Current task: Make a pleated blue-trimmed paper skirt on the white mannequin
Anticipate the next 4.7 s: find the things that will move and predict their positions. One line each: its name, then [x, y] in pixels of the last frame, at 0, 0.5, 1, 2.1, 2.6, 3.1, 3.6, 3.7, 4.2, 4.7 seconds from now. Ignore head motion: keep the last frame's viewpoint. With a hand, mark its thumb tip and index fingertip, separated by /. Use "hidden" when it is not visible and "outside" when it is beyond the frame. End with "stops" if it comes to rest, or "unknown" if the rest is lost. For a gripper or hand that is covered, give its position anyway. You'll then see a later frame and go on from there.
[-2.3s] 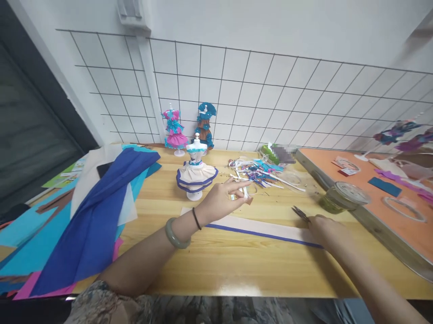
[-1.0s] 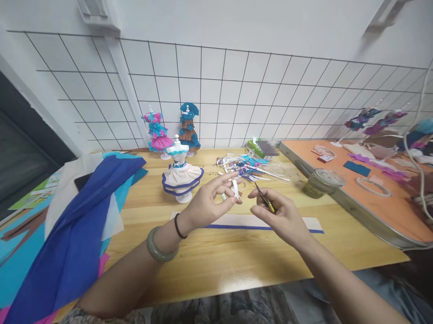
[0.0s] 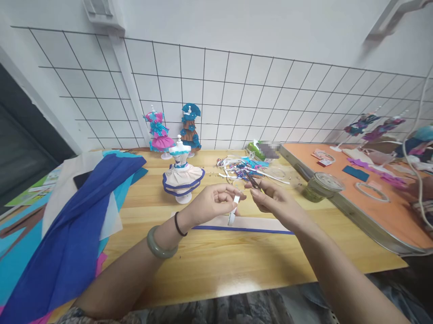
small black thread snips: [255, 184] [253, 197] [249, 198] [252, 196] [265, 185] [277, 195] stops
thin white tape roll: [233, 212] [232, 212] [234, 217] [234, 217] [233, 226] [236, 221] [239, 209] [240, 211] [271, 192] [272, 189]
left hand: [240, 206]/[242, 197] [239, 208]/[242, 192] [240, 217]/[248, 199] [241, 214]/[236, 176] [240, 210]/[232, 174] [240, 205]/[230, 168] [240, 204]/[228, 166] [240, 204]/[229, 167] [236, 202]/[232, 170] [244, 209]/[251, 181]
right hand: [251, 189]/[246, 191] [258, 201]/[264, 210] [252, 200]/[258, 211] [257, 199]/[260, 207] [263, 190]/[264, 189] [276, 199]/[274, 196] [236, 203]/[240, 196] [237, 202]/[240, 195] [263, 197]/[259, 196] [267, 207]/[257, 202]

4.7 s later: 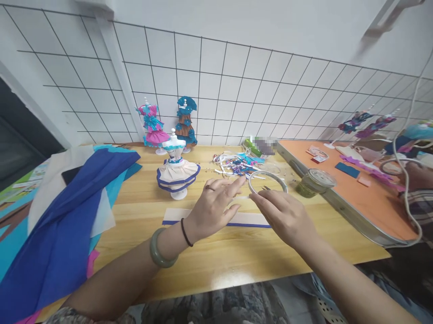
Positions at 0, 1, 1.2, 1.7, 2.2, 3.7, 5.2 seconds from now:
thin white tape roll: [267, 185] [268, 177] [267, 175] [253, 167] [211, 161] [201, 161] hidden
left hand: [239, 205]/[246, 177] [229, 193]/[233, 165] [220, 183]/[225, 160] [160, 142]/[123, 115] [170, 159]/[165, 133] [178, 163]/[174, 136] [177, 161]/[175, 138]
right hand: [262, 203]/[252, 198] [262, 193]/[251, 189] [260, 188]/[252, 186] [243, 179]/[241, 177] [199, 164]/[203, 164] [191, 161]/[199, 163] [191, 160]/[199, 162]

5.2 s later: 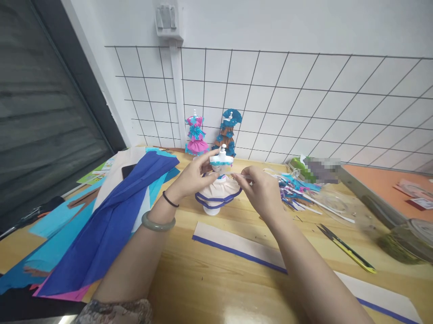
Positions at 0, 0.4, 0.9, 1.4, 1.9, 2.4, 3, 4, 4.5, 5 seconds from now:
thin white tape roll: hidden hidden hidden [246, 185] [255, 199] [266, 217] [269, 217] [267, 210] [271, 221] [278, 218]
white mannequin with blue-trimmed skirt: [219, 183] [219, 182] [221, 184] [222, 192] [219, 198] [218, 194] [221, 198] [223, 208] [225, 221] [230, 212]
left hand: [221, 175]/[221, 151] [223, 175]/[223, 153] [225, 177]/[226, 157] [226, 185]/[230, 166] [224, 187]/[229, 171] [225, 186]/[231, 172] [228, 186]/[233, 175] [229, 195]/[236, 163] [232, 205]/[243, 173] [237, 188]/[235, 187]
right hand: [234, 176]/[242, 179] [235, 175]/[242, 177] [233, 176]/[244, 178] [233, 180]/[249, 186] [237, 187]/[246, 196] [240, 196]/[241, 197] [241, 192]/[251, 201] [241, 192]/[246, 192] [243, 209]/[234, 180] [254, 203]/[249, 168]

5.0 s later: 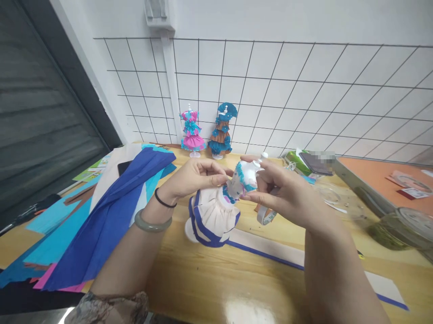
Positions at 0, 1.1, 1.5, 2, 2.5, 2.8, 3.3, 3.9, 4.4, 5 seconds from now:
thin white tape roll: [267, 209] [269, 202] [267, 204] [269, 193] [260, 188] [267, 191] [257, 186] [257, 194] [257, 199] [262, 207]
white mannequin with blue-trimmed skirt: [223, 204] [237, 186] [235, 187] [234, 187] [217, 180] [215, 181] [218, 185] [222, 187] [223, 195] [226, 201]
left hand: [228, 180]/[227, 180] [243, 199]/[240, 170] [243, 183]/[241, 176] [241, 182]/[236, 175] [225, 174]/[225, 166] [223, 175]/[221, 165] [227, 176]/[223, 166] [231, 180]/[230, 170] [231, 188]/[236, 181] [228, 192]/[236, 188]
right hand: [244, 194]/[241, 161] [247, 176]/[254, 154] [248, 179]/[249, 153] [255, 177]/[258, 151] [252, 178]/[249, 186] [250, 176]/[249, 180] [244, 175]/[255, 185] [240, 174]/[258, 187] [240, 181]/[251, 193] [240, 188]/[245, 184]

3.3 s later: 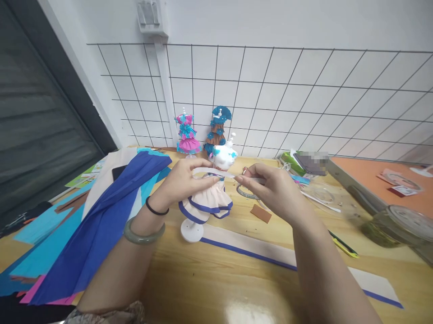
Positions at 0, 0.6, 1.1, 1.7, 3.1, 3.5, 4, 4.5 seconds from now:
thin white tape roll: [250, 189] [250, 196] [251, 202] [255, 209] [260, 197] [260, 198] [253, 201] [253, 192]
white mannequin with blue-trimmed skirt: [212, 188] [215, 191] [217, 199] [220, 205] [233, 185] [233, 185] [229, 188] [224, 184]
left hand: [220, 179]/[217, 169] [224, 183]/[224, 173] [224, 192]/[229, 184] [221, 196]/[230, 191] [228, 178]/[222, 188] [232, 181]/[231, 192] [240, 187]/[235, 171] [230, 179]/[227, 160]
right hand: [237, 178]/[248, 188] [233, 177]/[252, 190] [233, 184]/[245, 195] [233, 191]/[239, 187] [240, 175]/[248, 162] [240, 176]/[248, 162] [237, 180]/[240, 162] [240, 178]/[245, 189]

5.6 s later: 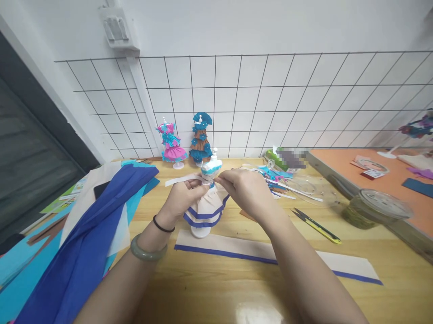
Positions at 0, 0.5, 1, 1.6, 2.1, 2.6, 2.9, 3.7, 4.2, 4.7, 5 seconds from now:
thin white tape roll: hidden hidden [227, 189] hidden hidden hidden hidden hidden hidden [215, 192] [207, 194]
white mannequin with blue-trimmed skirt: [207, 194] [207, 197] [211, 201] [211, 204] [213, 197] [212, 195] [212, 195] [211, 196] [209, 197] [197, 190] [187, 184]
left hand: [212, 186]/[212, 179] [210, 188]/[213, 179] [210, 191]/[214, 182] [210, 198]/[214, 180] [211, 191]/[215, 177] [202, 178]/[206, 181] [207, 189]/[207, 197] [212, 186]/[213, 167] [213, 187]/[211, 171] [203, 181]/[199, 164] [191, 178]/[195, 162]
right hand: [219, 178]/[227, 189] [219, 181]/[226, 192] [217, 183]/[222, 189] [218, 188]/[215, 163] [223, 182]/[220, 160] [223, 181]/[223, 165] [224, 181]/[222, 162] [224, 183]/[218, 162] [223, 185]/[215, 159] [222, 182]/[221, 160] [203, 192]/[207, 200]

